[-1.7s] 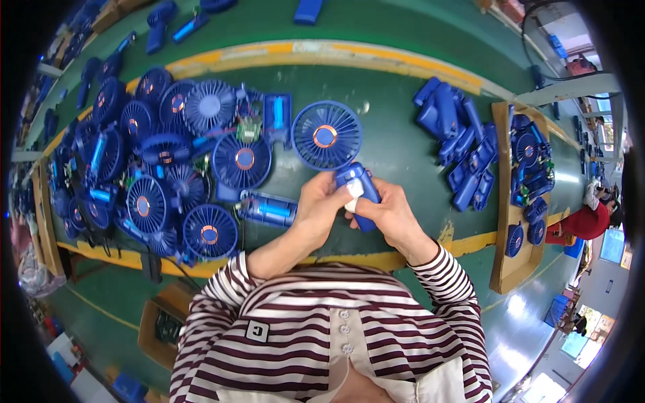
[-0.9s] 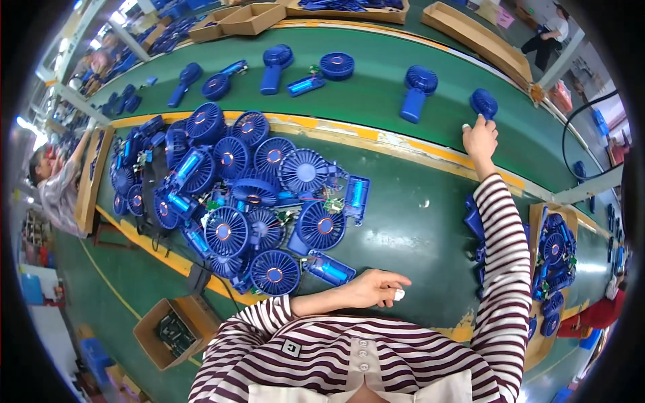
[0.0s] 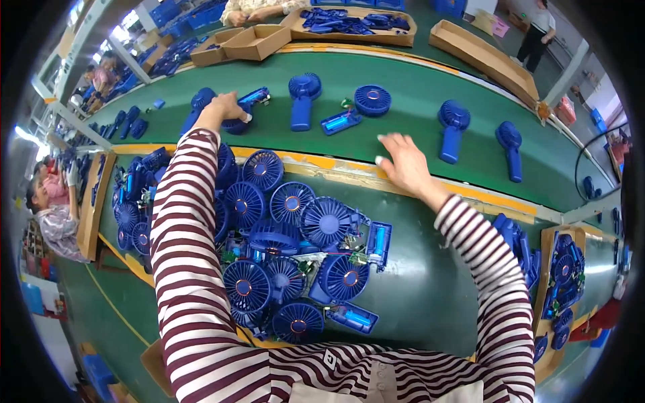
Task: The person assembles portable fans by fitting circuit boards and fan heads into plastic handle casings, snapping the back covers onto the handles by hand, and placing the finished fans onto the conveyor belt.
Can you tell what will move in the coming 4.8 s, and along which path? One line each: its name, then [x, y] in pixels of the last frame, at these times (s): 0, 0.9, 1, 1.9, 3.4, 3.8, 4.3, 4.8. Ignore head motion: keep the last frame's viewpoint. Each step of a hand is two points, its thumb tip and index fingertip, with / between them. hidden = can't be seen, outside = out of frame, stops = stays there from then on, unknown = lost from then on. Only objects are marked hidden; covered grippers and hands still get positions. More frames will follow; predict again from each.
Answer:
blue fan head with wired open handle: [242, 111] [151, 110] [106, 141] [169, 205] hidden hidden hidden hidden
round blue fan head: [372, 100] [372, 100] [368, 116] [438, 240] [477, 335] [468, 304] [466, 300] [457, 295]
blue handle casing with battery: [341, 122] [377, 142] [375, 152] [419, 330] [413, 322] [416, 328] stops
left hand: [247, 119]/[237, 95] [150, 97]/[131, 101] [126, 132]/[103, 139] [153, 189]/[157, 170] [429, 317]/[426, 307] [426, 333]/[426, 315] [429, 330]/[433, 315] [431, 313]/[426, 314]
right hand: [384, 161]/[384, 139] [383, 150]/[385, 126] [391, 158]/[391, 133] [447, 311]/[456, 279] [476, 338]/[479, 313] [460, 309]/[472, 284] [459, 301]/[467, 279] [450, 297]/[455, 276]

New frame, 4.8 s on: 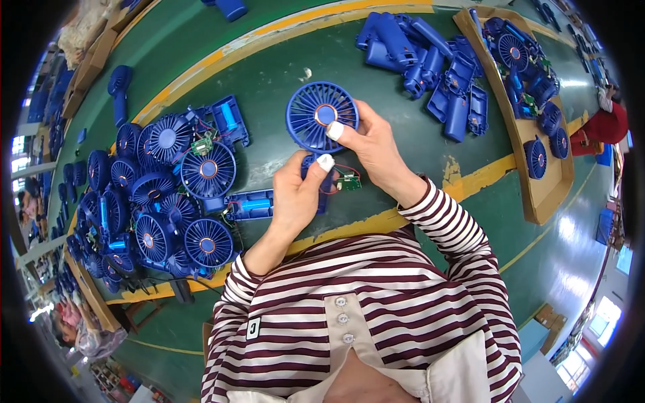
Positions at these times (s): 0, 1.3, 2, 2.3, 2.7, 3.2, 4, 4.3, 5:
round blue fan head: [322, 117] [363, 128] [332, 119] [299, 110] [303, 113] [309, 121] [297, 127] stops
blue handle casing with battery: [319, 181] [324, 210] [325, 196] [322, 176] [324, 179] [331, 194] stops
left hand: [326, 158]/[328, 162] [333, 174]/[343, 180] [313, 158]/[324, 157] [308, 149]/[324, 146] [312, 155]/[329, 150] [311, 157]/[326, 163] [307, 157]/[328, 157] [309, 157]/[327, 158] [309, 162]/[326, 164]
right hand: [333, 126]/[335, 101] [322, 184]/[315, 174] [340, 200]/[331, 188] [338, 192]/[334, 187] [342, 191]/[341, 187] [351, 182]/[343, 173] [354, 161]/[341, 156] [354, 168]/[341, 158] [352, 181]/[340, 163]

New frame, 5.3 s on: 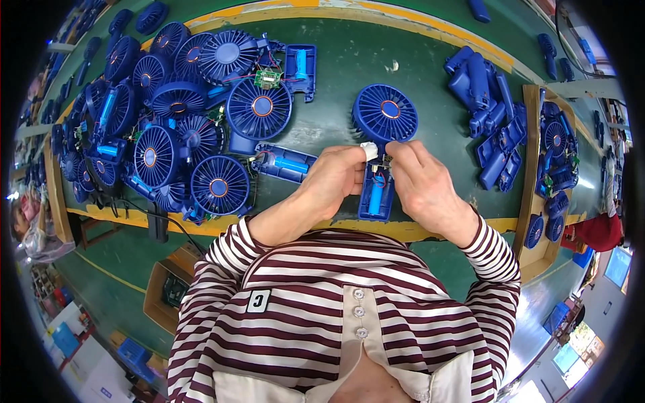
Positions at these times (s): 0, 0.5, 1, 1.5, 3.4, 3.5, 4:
round blue fan head: [385, 114] [385, 115] [387, 120] [388, 115] [366, 102] stops
blue handle casing with battery: [376, 191] [375, 193] [374, 193] [377, 190] [368, 175] stops
blue handle back cover: hidden hidden hidden hidden [472, 62] [463, 60] [451, 116]
blue handle back cover: hidden hidden hidden hidden [459, 91] [459, 91] [451, 130]
left hand: [368, 149]/[382, 157] [382, 167]/[387, 169] [376, 165]/[382, 169] [380, 157]/[385, 159] [366, 149]/[374, 149] stops
right hand: [400, 184]/[397, 164] [396, 186]/[395, 170] [395, 187]/[397, 178] [398, 172]/[402, 169] [485, 80]/[468, 61] [481, 83]/[468, 63] [453, 150]/[465, 109]

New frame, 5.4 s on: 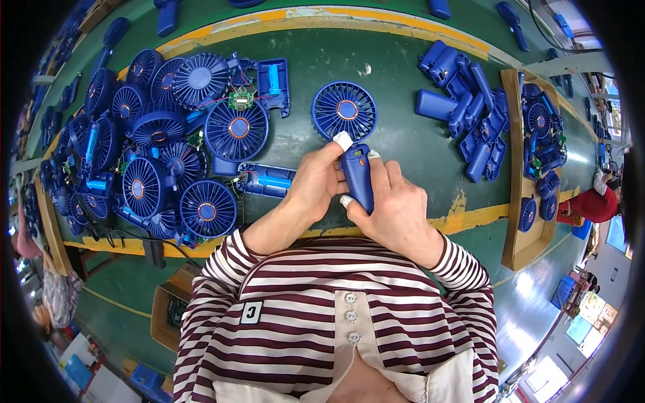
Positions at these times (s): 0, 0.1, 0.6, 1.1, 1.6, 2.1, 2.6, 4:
blue handle casing with battery: [347, 179] [348, 180] [354, 178] [360, 180] [362, 183] [356, 176] [354, 180] [354, 172]
left hand: [339, 137]/[360, 146] [344, 139]/[361, 147] [355, 146]/[363, 145] [356, 152]/[368, 141] [357, 154]/[366, 145] [349, 145]/[360, 146] [344, 150]/[356, 147] [352, 143]/[359, 145]
right hand: [356, 202]/[376, 161] [356, 202]/[376, 161] [357, 198]/[382, 157] [349, 184]/[355, 174] [350, 183]/[350, 177] [350, 194]/[376, 181] [360, 168]/[352, 176] [351, 187]/[375, 154]

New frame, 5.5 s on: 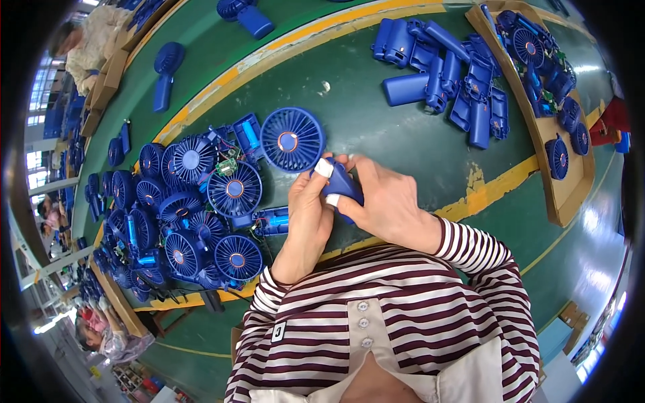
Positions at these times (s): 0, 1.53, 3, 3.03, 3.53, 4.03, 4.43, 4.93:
round blue fan head: [292, 140] [289, 139] [292, 126] [294, 126] [298, 127] [294, 127] [290, 128] [288, 134]
blue handle casing with battery: [339, 187] [324, 188] [325, 178] [327, 178] [343, 185] [343, 189] stops
blue handle back cover: [343, 185] [329, 183] [330, 174] [331, 174] [345, 183] [345, 188] stops
left hand: [327, 165]/[332, 155] [311, 157]/[338, 153] [318, 150]/[341, 150] [321, 150]/[343, 150] [328, 163]/[339, 155] [329, 162]/[342, 151] [334, 170]/[340, 149] [342, 179]/[339, 151]
right hand: [340, 199]/[356, 170] [352, 198]/[355, 162] [351, 193]/[359, 155] [352, 193]/[359, 155] [354, 190]/[368, 177] [342, 187]/[343, 189] [343, 185]/[344, 183] [346, 195]/[346, 183]

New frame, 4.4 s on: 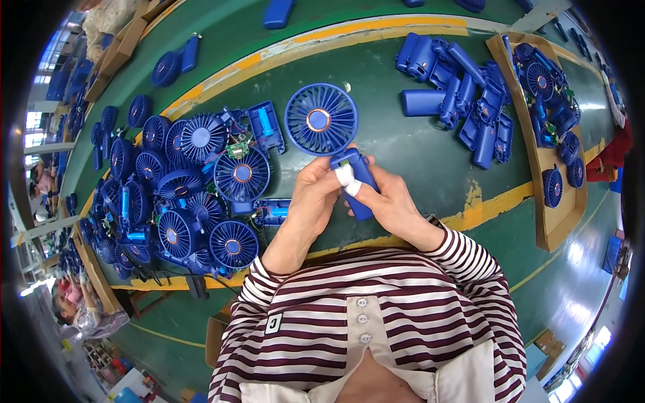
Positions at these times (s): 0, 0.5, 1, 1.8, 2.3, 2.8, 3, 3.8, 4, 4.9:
round blue fan head: [321, 119] [317, 124] [269, 33] outside stops
blue handle casing with battery: [356, 184] [355, 185] [322, 66] outside stops
blue handle back cover: [358, 183] [357, 184] [322, 66] outside stops
blue fan head with wired open handle: [470, 4] [470, 4] [470, 4] outside outside outside outside [312, 3] [307, 24] [548, 143]
blue fan head with wired handle casing: [173, 64] [173, 64] [173, 64] [173, 64] [173, 64] [173, 64] [173, 64] [193, 23] outside [579, 112]
left hand: [346, 168]/[352, 149] [352, 178]/[351, 152] [343, 163]/[351, 149] [347, 181]/[352, 173] [364, 175]/[366, 167] [369, 168]/[372, 160] [375, 180]/[380, 168] [376, 182]/[380, 172] [368, 182]/[373, 175] [354, 175]/[359, 169]
right hand: [351, 184]/[350, 183] [353, 194]/[354, 183] [325, 87]/[330, 63] outside outside outside outside [266, 17]/[267, 8] [268, 9]/[272, 2] [573, 125]/[575, 123]

